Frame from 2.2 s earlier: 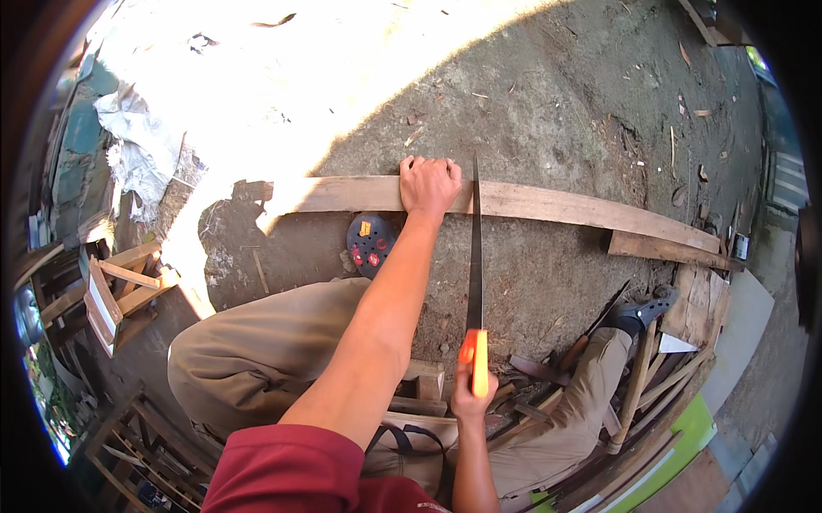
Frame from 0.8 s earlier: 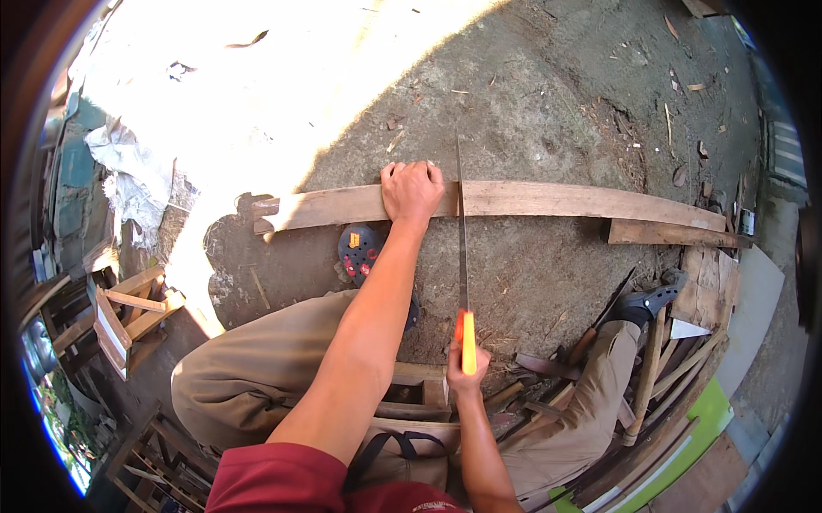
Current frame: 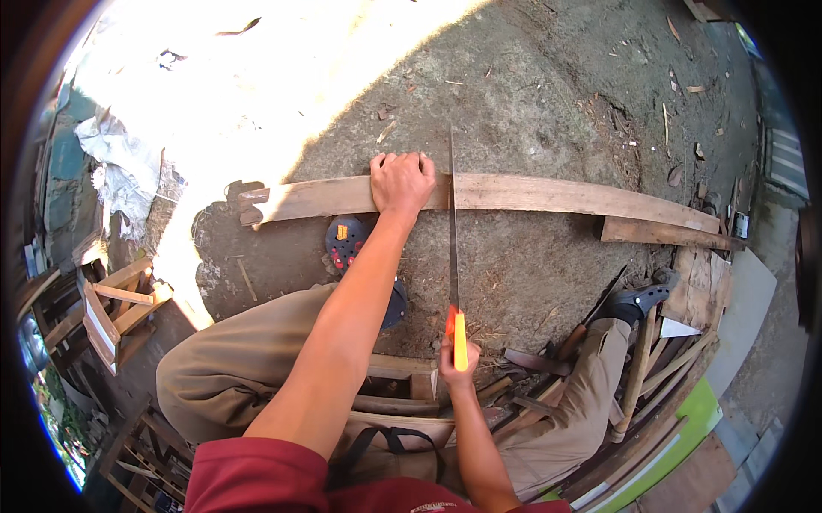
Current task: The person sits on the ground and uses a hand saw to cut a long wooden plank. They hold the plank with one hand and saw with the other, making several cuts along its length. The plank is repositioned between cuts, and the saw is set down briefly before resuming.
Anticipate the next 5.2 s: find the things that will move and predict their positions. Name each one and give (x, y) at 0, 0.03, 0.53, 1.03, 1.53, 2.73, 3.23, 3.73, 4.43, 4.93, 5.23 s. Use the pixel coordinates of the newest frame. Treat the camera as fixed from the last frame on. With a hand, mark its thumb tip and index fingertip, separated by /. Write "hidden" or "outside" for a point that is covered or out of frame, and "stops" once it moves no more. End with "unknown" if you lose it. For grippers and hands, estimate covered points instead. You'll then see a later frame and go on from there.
hand saw with orange handle: (455, 260) (456, 262) (466, 259) (467, 237) (437, 303) (455, 268) (471, 260) (465, 288) (481, 230) (479, 223) (465, 273)
long wooden plank with a shorter dark board attached: (511, 192) (511, 193) (508, 188) (521, 190) (521, 191) (564, 240) stops
left hand: (424, 155)/(416, 166) (425, 156)/(417, 166) (430, 152)/(422, 163) (433, 152)/(425, 163) (435, 147)/(428, 159) (391, 208)/(368, 146) (482, 487)/(478, 404) (545, 336)/(528, 254) (455, 197)/(450, 158) unknown
right hand: (446, 323)/(446, 328) (447, 319)/(448, 325) (457, 334)/(456, 339) (458, 295)/(457, 313) (414, 385)/(417, 385) (463, 302)/(479, 289) (464, 281)/(475, 273) (461, 333)/(460, 341) (465, 279)/(467, 295) (475, 277)/(474, 289) (458, 322)/(458, 328)

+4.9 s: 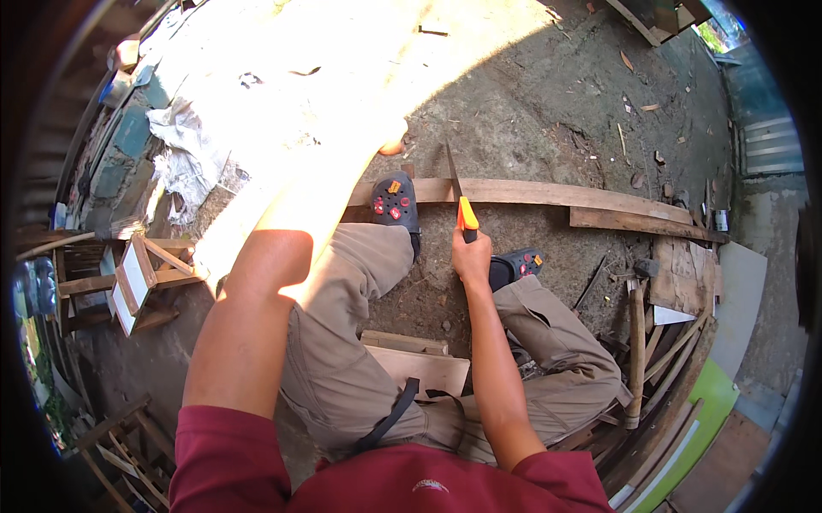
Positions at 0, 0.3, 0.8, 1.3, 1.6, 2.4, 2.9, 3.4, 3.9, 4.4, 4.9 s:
hand saw with orange handle: (459, 195) (453, 228) (469, 196) (464, 207) (450, 239) (447, 213) (453, 245) (462, 210) (454, 195) (456, 225) (455, 245)
long wooden plank with a shorter dark board attached: (516, 191) (516, 191) (516, 191) (516, 191) (504, 183) (499, 187) (502, 187) (511, 185) (511, 188) (507, 189) (501, 184)
right hand: (461, 233)/(462, 247) (452, 265)/(453, 276) (460, 234)/(461, 248) (461, 239)/(462, 252) (454, 281)/(455, 291) (438, 270)/(448, 266) (443, 286)/(446, 298) (455, 252)/(458, 272) (449, 234)/(452, 252) (452, 268)/(456, 283) (453, 293)/(456, 304)

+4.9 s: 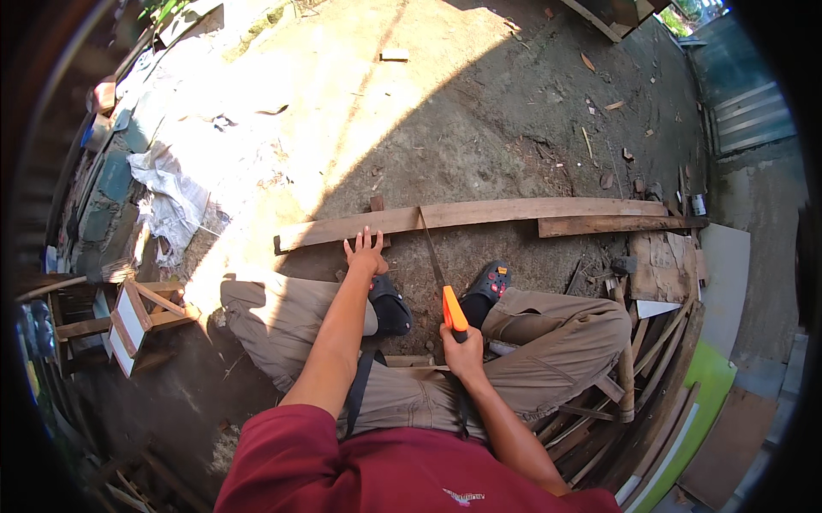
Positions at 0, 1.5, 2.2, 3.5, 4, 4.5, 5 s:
hand saw with orange handle: (439, 274) (436, 232) (448, 271) (444, 253) (441, 227) (437, 256) (431, 253)
left hand: (380, 265)/(380, 231) (396, 261)/(381, 231) (383, 269)/(377, 233) (386, 268)/(375, 236) (391, 267)/(378, 233) (397, 269)/(375, 235) (394, 276)/(373, 236)
right hand: (439, 319)/(443, 330) (437, 271)/(441, 289) (449, 305)/(451, 323) (442, 295)/(446, 312) (440, 271)/(443, 288) (429, 300)/(434, 313) (432, 297)/(438, 312)

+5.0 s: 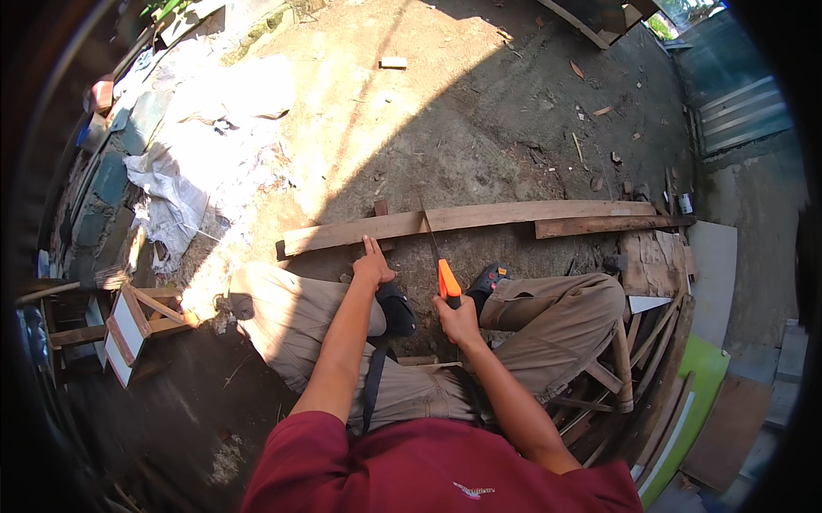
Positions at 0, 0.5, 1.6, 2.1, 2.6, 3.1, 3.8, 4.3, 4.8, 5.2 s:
hand saw with orange handle: (438, 253) (445, 283) (440, 245) (436, 263) (450, 276) (458, 270) (437, 241) (436, 244) (436, 233) (458, 234)
left hand: (398, 277)/(375, 238) (386, 272)/(368, 235) (389, 273)/(374, 236) (384, 273)/(371, 233) (381, 283)/(370, 240) (391, 282)/(376, 239) (399, 257)/(388, 224) (391, 255)/(388, 227) (388, 244)/(387, 219) (386, 244)/(372, 215)
right hand: (440, 296)/(446, 310) (443, 326)/(448, 339) (439, 288)/(445, 304) (440, 308)/(446, 322) (448, 320)/(453, 336) (456, 311)/(460, 325) (440, 279)/(444, 291) (433, 282)/(437, 292) (435, 271)/(441, 273) (448, 267)/(451, 272)

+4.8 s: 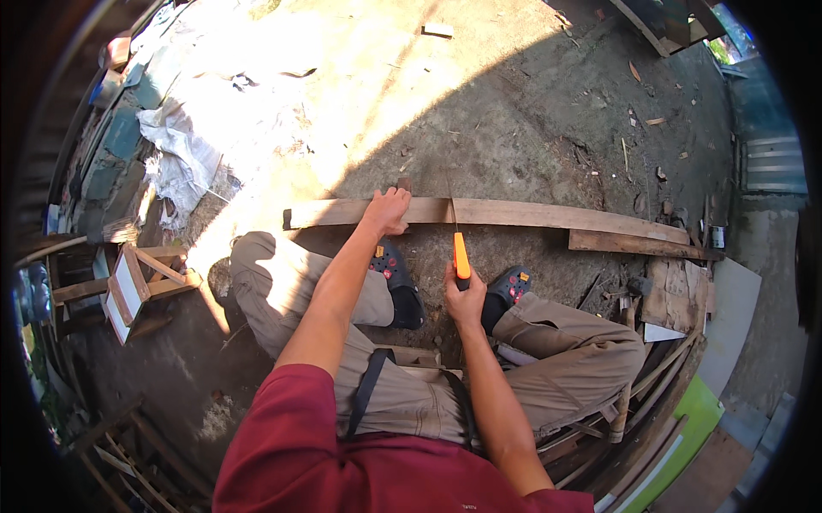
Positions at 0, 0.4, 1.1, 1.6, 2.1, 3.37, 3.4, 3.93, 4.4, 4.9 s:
hand saw with orange handle: (456, 227) (479, 232) (470, 249) (467, 257) (460, 257) (464, 234) (465, 233) (458, 271) (463, 284) (462, 250)
left hand: (403, 227)/(406, 200) (401, 227)/(390, 193) (396, 235)/(380, 211) (397, 242)/(380, 214) (389, 240)/(383, 215) (395, 242)/(387, 223) (393, 241)/(386, 223) stops
right hand: (448, 269)/(455, 271) (463, 268)/(465, 271) (462, 305)/(463, 307) (470, 301)/(467, 308) (461, 303)/(459, 311) (466, 290)/(463, 299) (463, 290)/(461, 298) (459, 319)/(459, 326) (465, 332)/(462, 337) (463, 308)/(462, 319)

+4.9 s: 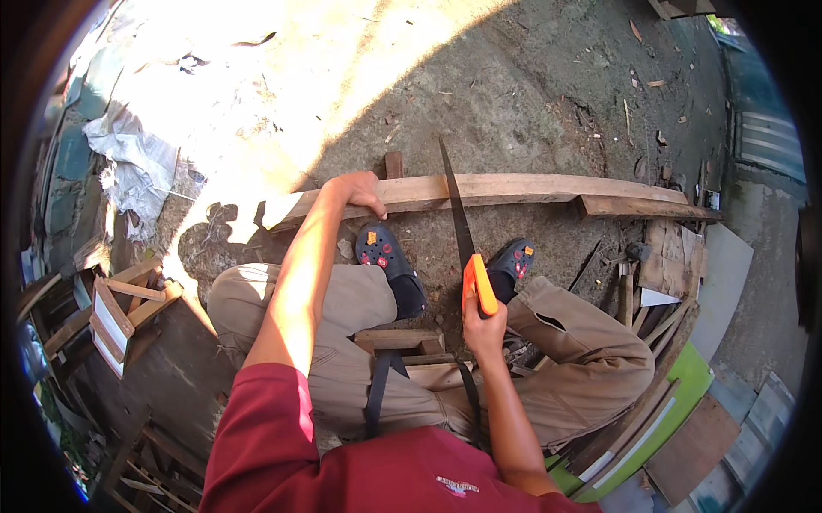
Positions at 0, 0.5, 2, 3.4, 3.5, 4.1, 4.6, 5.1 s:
hand saw with orange handle: (464, 235) (465, 237) (462, 204) (473, 207) (467, 205) (469, 213) (465, 215) (462, 214)
long wooden plank with a shorter dark board attached: (512, 189) (512, 186) (515, 163) stops
left hand: (380, 217)/(369, 198) (382, 212)/(370, 191) (378, 186)/(350, 158) (381, 184)/(369, 164) (380, 184)/(368, 164) (385, 186)/(375, 162) (433, 144)/(424, 134) (342, 191)/(329, 188)
right hand: (469, 300)/(467, 311) (470, 294)/(470, 306) (457, 253)/(459, 260) (462, 268)/(463, 279) (463, 268)/(463, 278) (471, 271)/(469, 278) (470, 276)/(467, 280) (456, 270)/(460, 279)

